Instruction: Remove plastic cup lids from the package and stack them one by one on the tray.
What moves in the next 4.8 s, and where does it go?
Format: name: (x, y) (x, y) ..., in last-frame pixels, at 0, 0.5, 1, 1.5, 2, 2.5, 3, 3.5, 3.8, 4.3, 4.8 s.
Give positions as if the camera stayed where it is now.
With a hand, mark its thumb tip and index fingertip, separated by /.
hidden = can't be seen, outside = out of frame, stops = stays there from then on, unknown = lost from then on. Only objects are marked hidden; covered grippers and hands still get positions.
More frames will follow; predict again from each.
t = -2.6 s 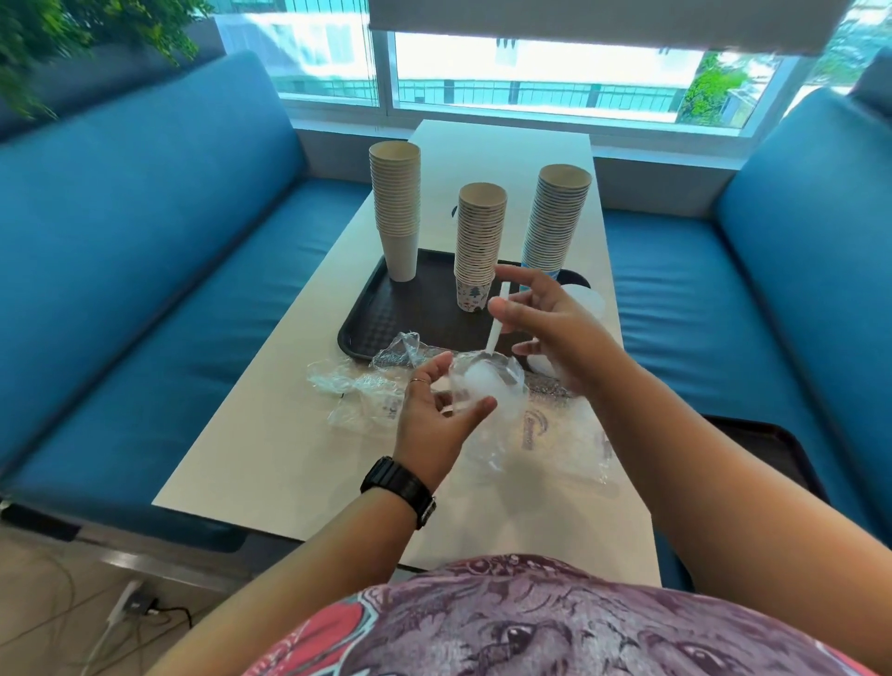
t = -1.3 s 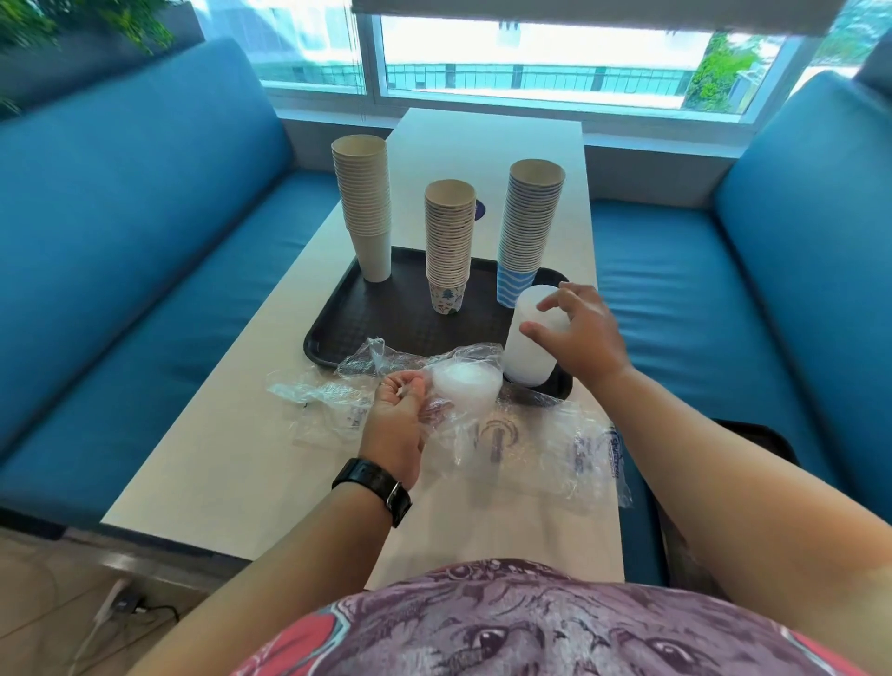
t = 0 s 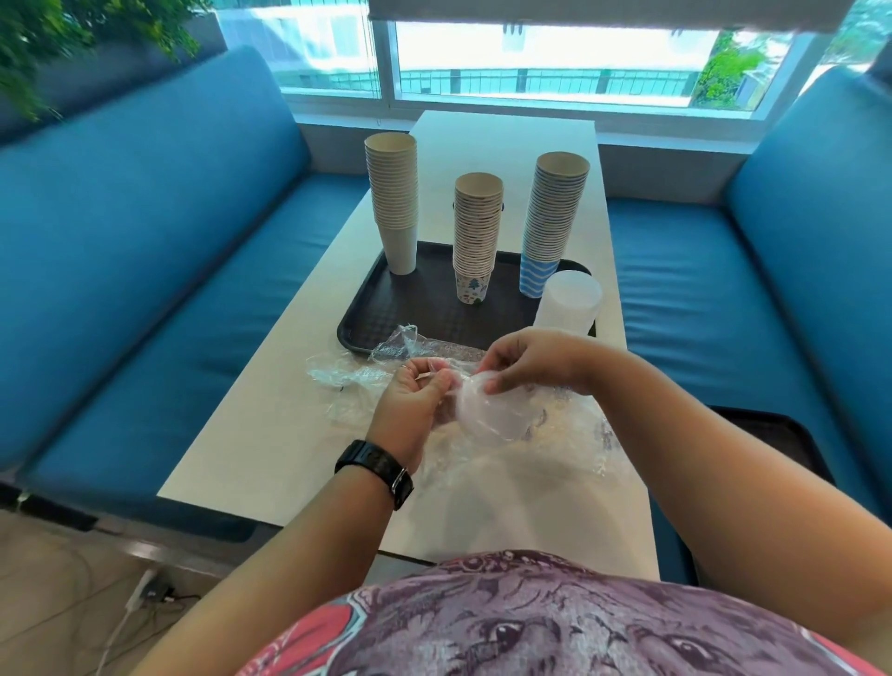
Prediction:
clear plastic lid package: (491, 418) (483, 417) (476, 420) (484, 425) (490, 428) (497, 449) (498, 442) (510, 429) (510, 426) (511, 425) (507, 417)
short stack of plastic lids: (493, 407) (484, 377) (468, 373) (475, 371) (481, 372) (465, 375) (466, 366) (484, 360) (484, 357) (483, 355) (476, 350)
translucent plastic lid: hidden hidden hidden hidden hidden hidden (468, 356) (559, 268) (575, 285) (567, 286) hidden
left hand: (450, 374)/(446, 367) (460, 369)/(420, 330) (494, 419)/(420, 328) (490, 396)/(424, 332) (485, 418)/(432, 338) (500, 401)/(442, 339) (506, 400)/(452, 334) (517, 384)/(462, 324) (516, 380)/(461, 323) (514, 377)/(458, 321) (513, 371)/(450, 317)
right hand: (481, 389)/(477, 381) (480, 350)/(489, 359) (472, 350)/(476, 363) (479, 350)/(481, 368) (487, 351)/(488, 365) (473, 351)/(475, 358) (446, 380)/(454, 315) (536, 278)/(564, 262) (560, 302)/(586, 296) (555, 313)/(572, 298) (518, 293)/(526, 288)

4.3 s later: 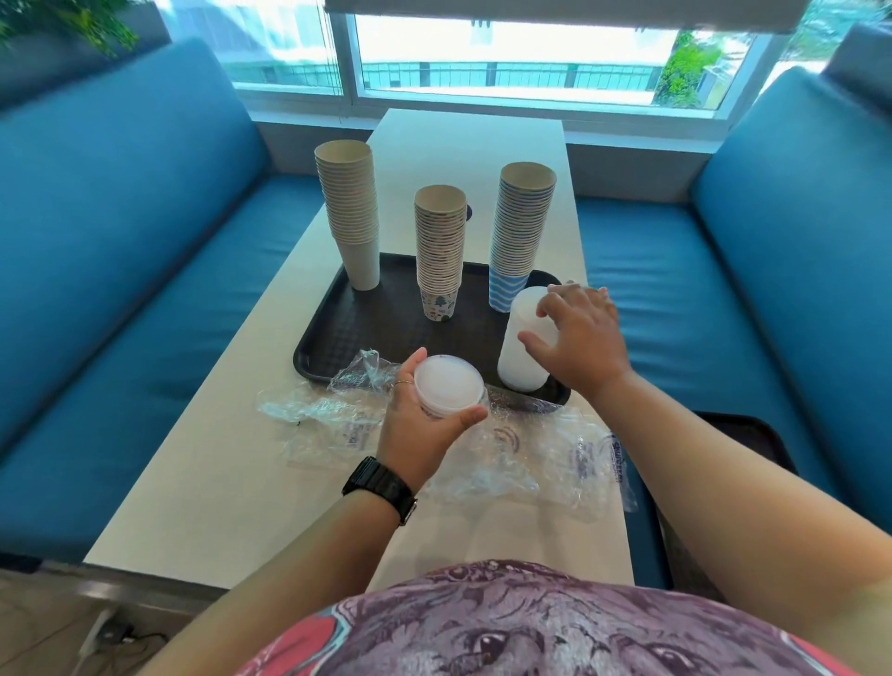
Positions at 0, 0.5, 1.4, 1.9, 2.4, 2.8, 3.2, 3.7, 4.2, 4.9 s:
clear plastic lid package: (481, 463) (476, 456) (457, 492) (455, 507) (462, 497) (468, 485) (467, 481) (468, 480) (470, 487) (471, 502)
short stack of plastic lids: (449, 386) (440, 383) (410, 413) (416, 427) (428, 418) (430, 410) (427, 405) (428, 402) (431, 407) (435, 411)
translucent plastic lid: hidden hidden (408, 404) (416, 414) (435, 366) (556, 290) (540, 304) hidden hidden hidden
left hand: (483, 411)/(422, 349) (481, 406)/(412, 346) (465, 449)/(398, 372) (461, 455)/(407, 380) (471, 449)/(411, 382) (462, 438)/(408, 374) (461, 432)/(405, 370) (464, 431)/(404, 367) (465, 442)/(405, 364) (465, 454)/(412, 374)
right hand: (524, 336)/(542, 319) (483, 323)/(491, 316) (383, 437)/(393, 354) (405, 431)/(387, 373) (439, 358)/(436, 336) (564, 269)/(572, 276) (544, 288)/(555, 295) (532, 257)/(533, 249) (446, 370)/(447, 376) (446, 390)/(447, 381)

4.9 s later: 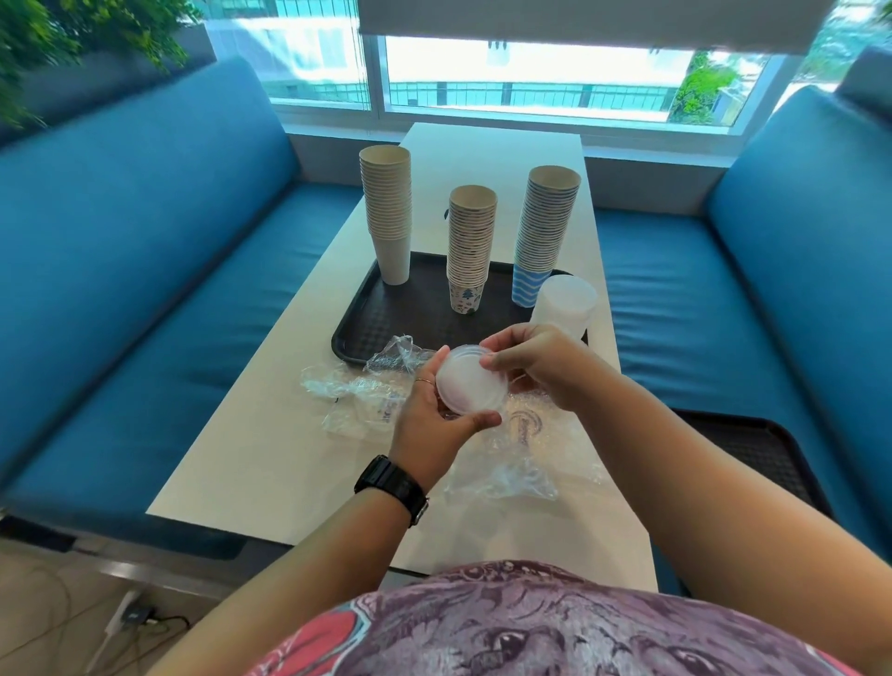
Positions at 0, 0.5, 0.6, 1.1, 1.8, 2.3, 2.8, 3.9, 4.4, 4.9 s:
clear plastic lid package: (502, 466) (508, 458) (509, 459) (510, 454) (509, 451) (519, 453) (502, 443) (498, 447) (462, 413) (443, 391)
translucent plastic lid: (472, 378) (550, 266) (572, 259) (567, 288) (562, 286) hidden hidden hidden hidden hidden
translucent plastic lid: hidden (474, 383) (475, 383) (476, 381) (475, 375) (490, 368) (568, 252) (567, 285) (567, 285) hidden
left hand: (496, 421)/(448, 350) (495, 412)/(453, 353) (496, 410)/(453, 352) (497, 406)/(453, 349) (497, 401)/(450, 341) (506, 405)/(453, 338) (494, 401)/(452, 343) (487, 399)/(447, 347) (457, 383)/(422, 343) (389, 351)/(374, 345)
right hand: (481, 363)/(481, 357) (568, 259)/(565, 260) (584, 259)/(578, 251) (562, 315)/(564, 287) (549, 301)/(549, 276) (509, 358)/(504, 349) (590, 240)/(576, 230) (566, 314)/(564, 294) (570, 307)/(574, 283) (504, 404)/(484, 386)

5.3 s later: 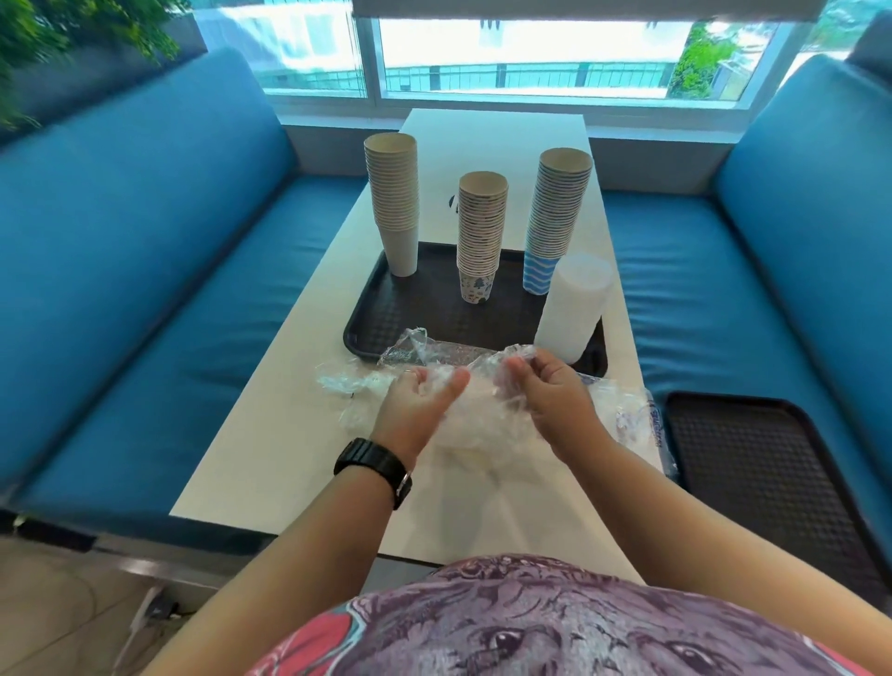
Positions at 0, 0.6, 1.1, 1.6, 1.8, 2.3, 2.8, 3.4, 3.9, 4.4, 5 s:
clear plastic lid package: (467, 397) (457, 360) (443, 356) (447, 364) (458, 361) (467, 365) (494, 380) (509, 392) (507, 410) (507, 427) (522, 443)
left hand: (466, 364)/(447, 382) (401, 348)/(403, 367) (386, 346)/(384, 367) (365, 323)/(360, 344) (384, 327)/(375, 342) (397, 337)/(385, 325) (397, 340)/(399, 329) (454, 336)/(431, 321) (459, 411)/(458, 367) (531, 416)/(533, 375) (512, 441)/(494, 398)
right hand: (510, 356)/(506, 375) (463, 380)/(496, 383) (479, 376)/(493, 347) (547, 380)/(549, 382) (555, 332)/(546, 347) (544, 333)/(544, 342) (592, 351)/(591, 353) (598, 368)/(609, 372) (568, 406)/(579, 397) (535, 416)/(531, 385) (542, 450)/(557, 401)

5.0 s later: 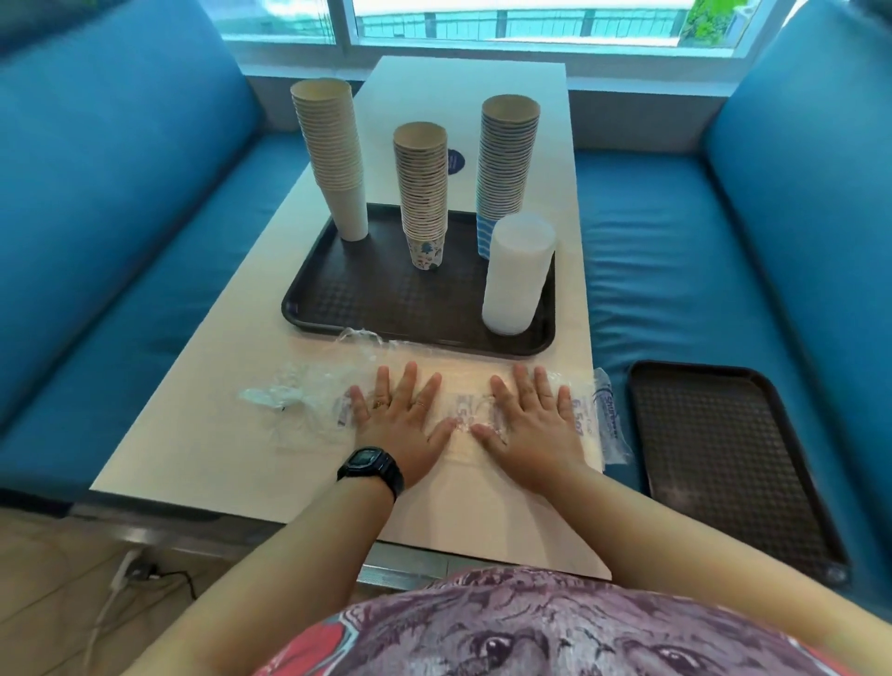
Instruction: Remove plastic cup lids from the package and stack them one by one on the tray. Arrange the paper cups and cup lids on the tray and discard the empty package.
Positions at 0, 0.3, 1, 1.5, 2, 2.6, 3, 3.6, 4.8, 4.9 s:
clear plastic lid package: (463, 414) (450, 408) (395, 395) stops
stack of patterned paper cups: (424, 195) (424, 195) (424, 195) (423, 193) (370, 199) (289, 240) stops
stack of blue striped paper cups: (503, 174) (503, 174) (503, 174) (503, 174) (503, 174) (503, 174) (503, 174) (501, 173) (351, 171) (335, 173)
left hand: (448, 413)/(433, 369) (409, 404)/(396, 363) (355, 240)/(357, 213) (425, 144)/(406, 82) (371, 164)/(365, 134) (288, 220)/(275, 197) (286, 224)/(271, 203) (444, 135)/(445, 90) (327, 99)/(336, 104) (304, 107)/(315, 112)
right hand: (477, 422)/(498, 372) (478, 422)/(499, 374) (401, 277)/(416, 260) (383, 216)/(446, 175) (338, 230)/(380, 195) (261, 275)/(302, 229) (273, 280)/(322, 219) (442, 215)/(502, 207) (334, 220)/(379, 176) (319, 225)/(360, 179)

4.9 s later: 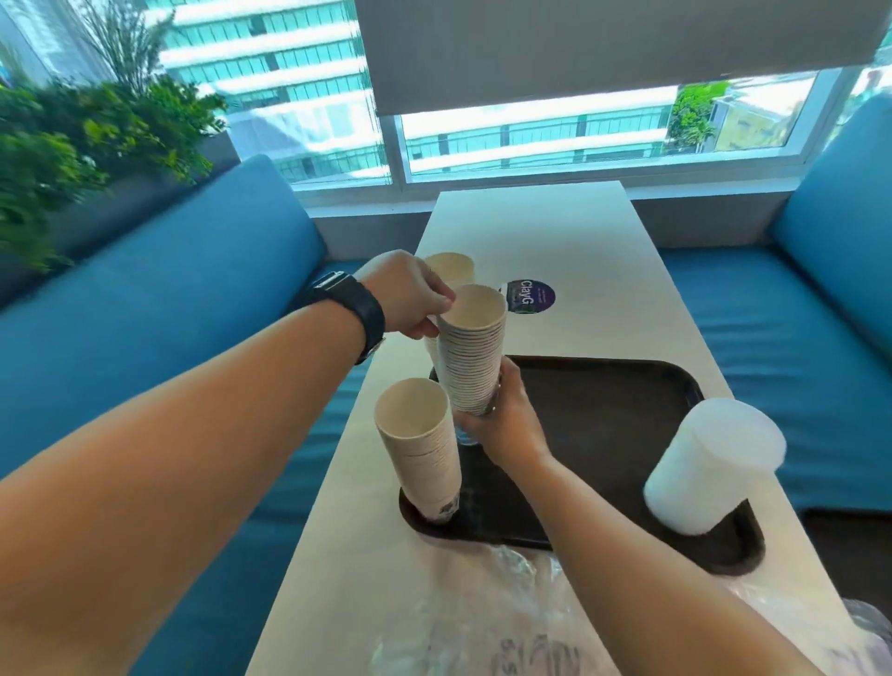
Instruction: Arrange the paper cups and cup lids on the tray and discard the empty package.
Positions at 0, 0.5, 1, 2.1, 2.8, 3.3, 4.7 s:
tall stack of plastic lids: (711, 467) (711, 467) (711, 467) (711, 467) (711, 467) (703, 466) (514, 474)
stack of blue striped paper cups: (471, 360) (427, 353) (432, 362) stops
stack of white paper cups: (446, 300) (446, 300) (448, 306) (451, 324) stops
left hand: (447, 302)/(455, 304) (395, 312)/(392, 309) (409, 258)/(414, 263) (471, 222)/(477, 210) (665, 419)/(648, 442) (683, 441)/(655, 455) (462, 503)/(462, 489)
right hand: (449, 413)/(488, 354) (426, 420)/(450, 360) (452, 320)/(466, 308) (562, 354)/(547, 345) (820, 477)/(777, 459) (785, 475)/(716, 460) (586, 489)/(570, 478)

